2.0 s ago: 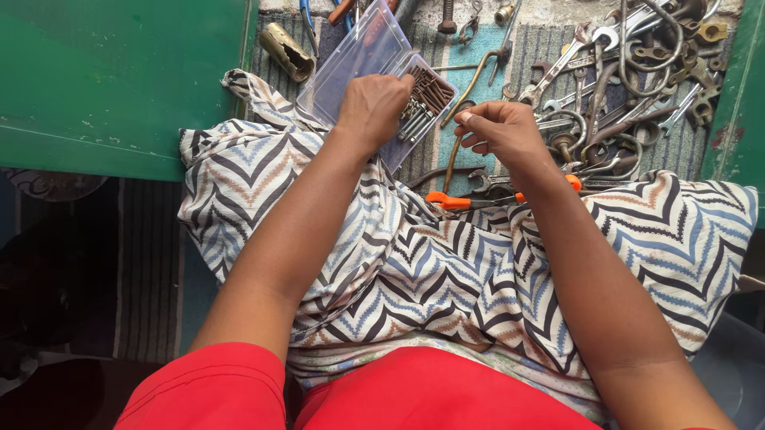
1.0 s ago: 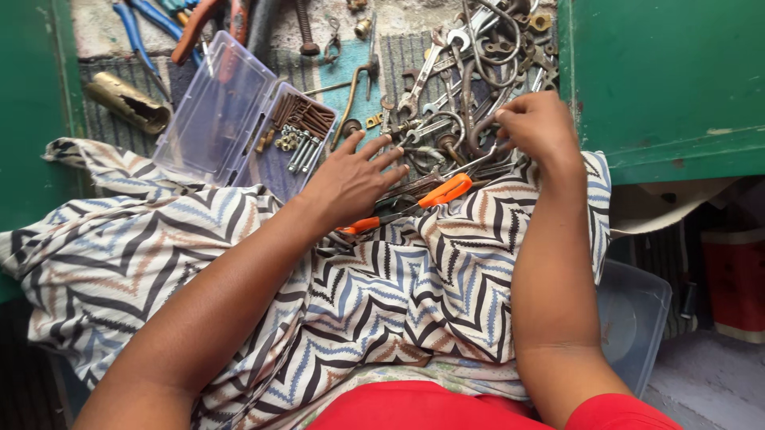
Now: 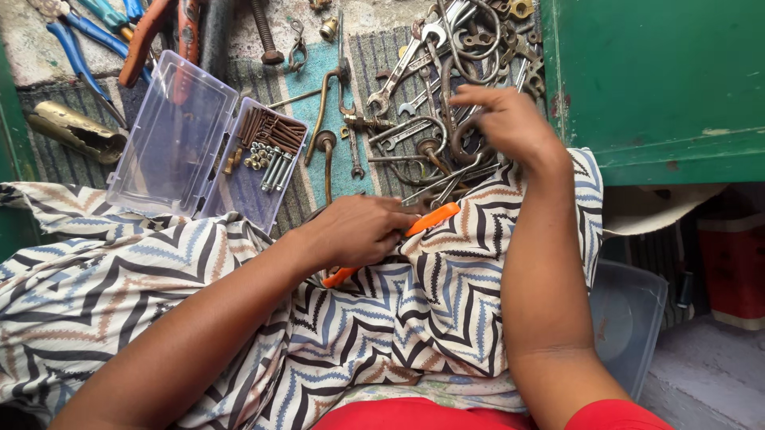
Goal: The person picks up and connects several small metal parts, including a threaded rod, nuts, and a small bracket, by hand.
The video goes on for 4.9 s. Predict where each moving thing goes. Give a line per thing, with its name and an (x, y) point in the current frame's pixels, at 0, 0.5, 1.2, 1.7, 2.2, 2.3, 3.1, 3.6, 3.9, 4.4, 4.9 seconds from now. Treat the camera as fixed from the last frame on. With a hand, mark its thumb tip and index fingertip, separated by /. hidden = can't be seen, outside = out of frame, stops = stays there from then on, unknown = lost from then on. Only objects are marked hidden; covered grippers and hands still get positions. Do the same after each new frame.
thick rusty hook: (447, 86) (447, 86) (447, 86) (447, 86) (447, 86) (447, 86) (447, 86) (424, 91) (409, 95) (396, 108) (396, 108)
left hand: (408, 233)/(421, 223) (337, 217)/(359, 213) (280, 75)/(265, 30) (286, 71)/(282, 42) (329, 45)/(332, 40) (346, 41)/(352, 37) (421, 60)/(410, 29) (404, 101)/(418, 48) (370, 97)/(397, 68) (399, 182)/(404, 141) (374, 174)/(376, 141)
right hand: (483, 113)/(459, 92) (455, 122)/(440, 117) (367, 105)/(368, 110) (398, 72)/(401, 42) (482, 34)/(482, 20) (495, 29)/(496, 9) (540, 18)/outside (573, 8)/outside (578, 1)/outside (528, 14)/(510, 15) (477, 139)/(491, 139)

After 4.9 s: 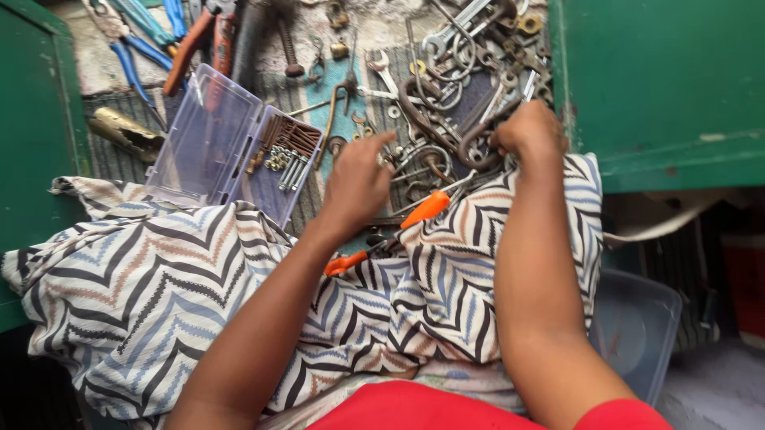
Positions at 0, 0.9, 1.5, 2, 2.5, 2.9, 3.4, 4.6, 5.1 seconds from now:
small metal nut: hidden (353, 148) (333, 146) (314, 145) (306, 157) (300, 166) (293, 178) hidden hidden
left hand: (389, 172)/(393, 142) (364, 155)/(354, 115) (340, 155)/(326, 114) (319, 153)/(319, 154) (264, 169)/(261, 167) (251, 174)/(250, 180) (284, 183)/(286, 169) (228, 149)/(238, 146) (230, 147)/(242, 147)
right hand: (491, 146)/(505, 147) (498, 134)/(499, 132) (492, 132)/(504, 126) (318, 157)/(318, 151) (323, 167)/(311, 143) (323, 167)/(314, 149) (299, 177)/(293, 170) (257, 188)/(260, 185) (254, 190)/(259, 187)

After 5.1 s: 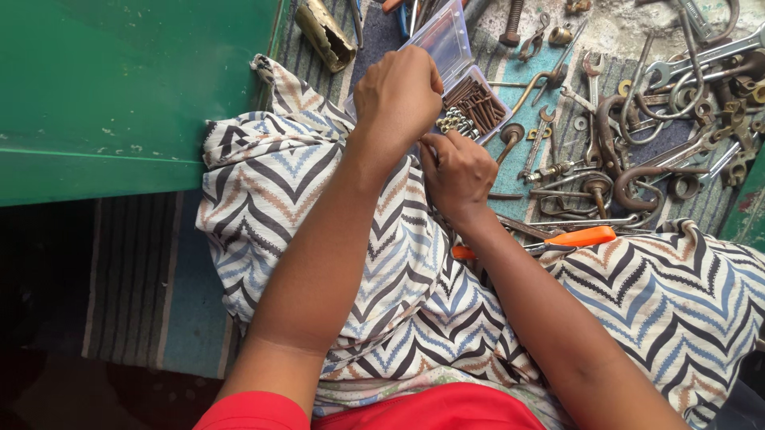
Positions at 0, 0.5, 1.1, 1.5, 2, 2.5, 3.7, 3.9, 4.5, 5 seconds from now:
left hand: (426, 92)/(438, 96) (431, 93)/(439, 95) (429, 91)/(439, 98) (430, 92)/(440, 96) (431, 92)/(439, 98) (431, 92)/(440, 96) (495, 123)/(506, 114) (513, 130)/(514, 121) (567, 127)/(563, 122) (531, 116)/(520, 107)
right hand: (419, 142)/(426, 141) (418, 142)/(424, 144) (414, 150)/(413, 147) (411, 142)/(419, 145) (419, 144)/(423, 152) (418, 146)/(421, 150) (581, 177)/(593, 153) (599, 176)/(610, 152) (609, 148)/(622, 133) (596, 151)/(608, 134)

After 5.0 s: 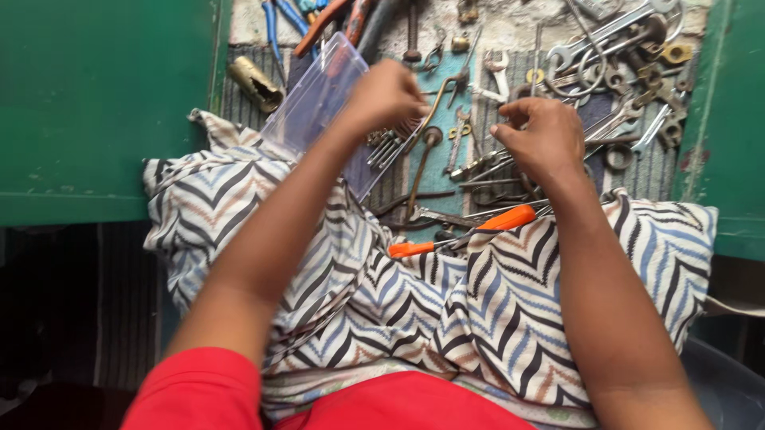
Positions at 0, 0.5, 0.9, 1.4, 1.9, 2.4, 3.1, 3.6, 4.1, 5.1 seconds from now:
threaded rod with nuts: (480, 164) (480, 164) (480, 164) (480, 164) (480, 164) (471, 136) (460, 140) stops
thick rusty hook: (513, 105) (513, 105) (513, 105) (513, 105) (513, 105) (513, 105) (513, 105) (513, 105) (513, 105) (498, 131)
left hand: (430, 111)/(422, 105) (359, 161)/(361, 155) (370, 168)/(365, 151) (395, 114)/(394, 112) (452, 169)/(446, 160) (445, 159)/(458, 154) (430, 205)/(433, 199) (511, 185)/(544, 164) (503, 143)/(513, 141) (482, 90)/(493, 77)
right hand: (493, 130)/(505, 113) (472, 135)/(477, 118) (466, 132)/(472, 116) (517, 107)/(528, 99) (517, 155)/(532, 151) (527, 140)/(537, 136) (517, 181)/(524, 173) (605, 147)/(603, 141) (611, 136)/(604, 128) (559, 109)/(558, 100)

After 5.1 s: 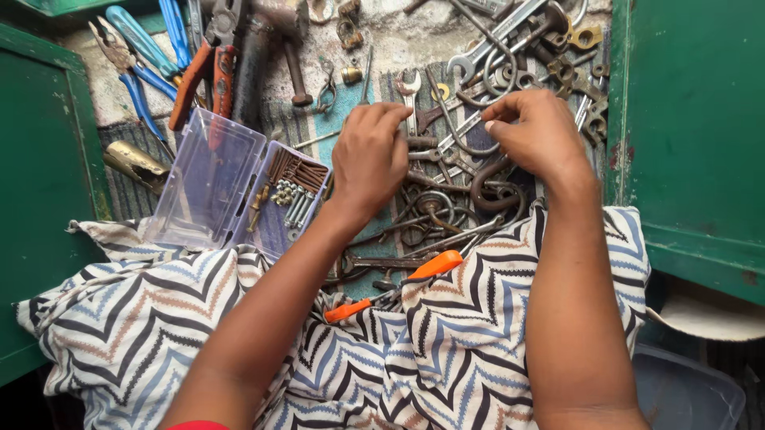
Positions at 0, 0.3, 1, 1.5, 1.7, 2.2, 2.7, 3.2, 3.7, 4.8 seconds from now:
thick rusty hook: (421, 179) (400, 175) stops
left hand: (397, 131)/(406, 113) (439, 95)/(443, 79) (437, 109)/(437, 102) (289, 242)/(290, 229) (283, 245)/(276, 232) (293, 184)/(285, 180) (352, 140)/(363, 126) (347, 81)/(336, 80) (349, 76)/(348, 74) (268, 213)/(270, 212)
right hand: (490, 129)/(489, 117) (486, 111)/(484, 91) (500, 92)/(508, 91) (408, 163)/(413, 138) (408, 165)/(414, 142) (407, 153)/(419, 133) (412, 138)/(419, 122) (414, 133)/(423, 117) (429, 117)/(445, 104) (431, 180)/(435, 170)

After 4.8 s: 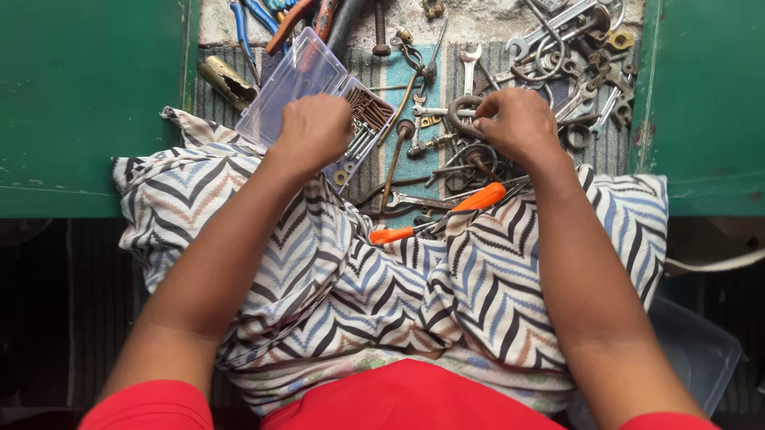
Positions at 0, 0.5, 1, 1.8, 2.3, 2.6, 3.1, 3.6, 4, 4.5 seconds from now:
threaded rod with nuts: (430, 145) (430, 145) (430, 145) (426, 114) (428, 114) (415, 117) stops
left hand: (336, 130)/(336, 132) (381, 107)/(386, 103) (373, 101)/(376, 102) (421, 127)/(425, 113) (419, 121)/(424, 98) (400, 103)/(421, 93) (398, 98)/(398, 100) stops
right hand: (476, 127)/(479, 122) (493, 144)/(507, 145) (485, 146)/(484, 130) (438, 121)/(438, 115) (447, 114)/(437, 134) (430, 128)/(410, 156) (421, 118)/(409, 133) (423, 128)/(423, 121) (427, 120)/(428, 115) (429, 116)/(418, 125)

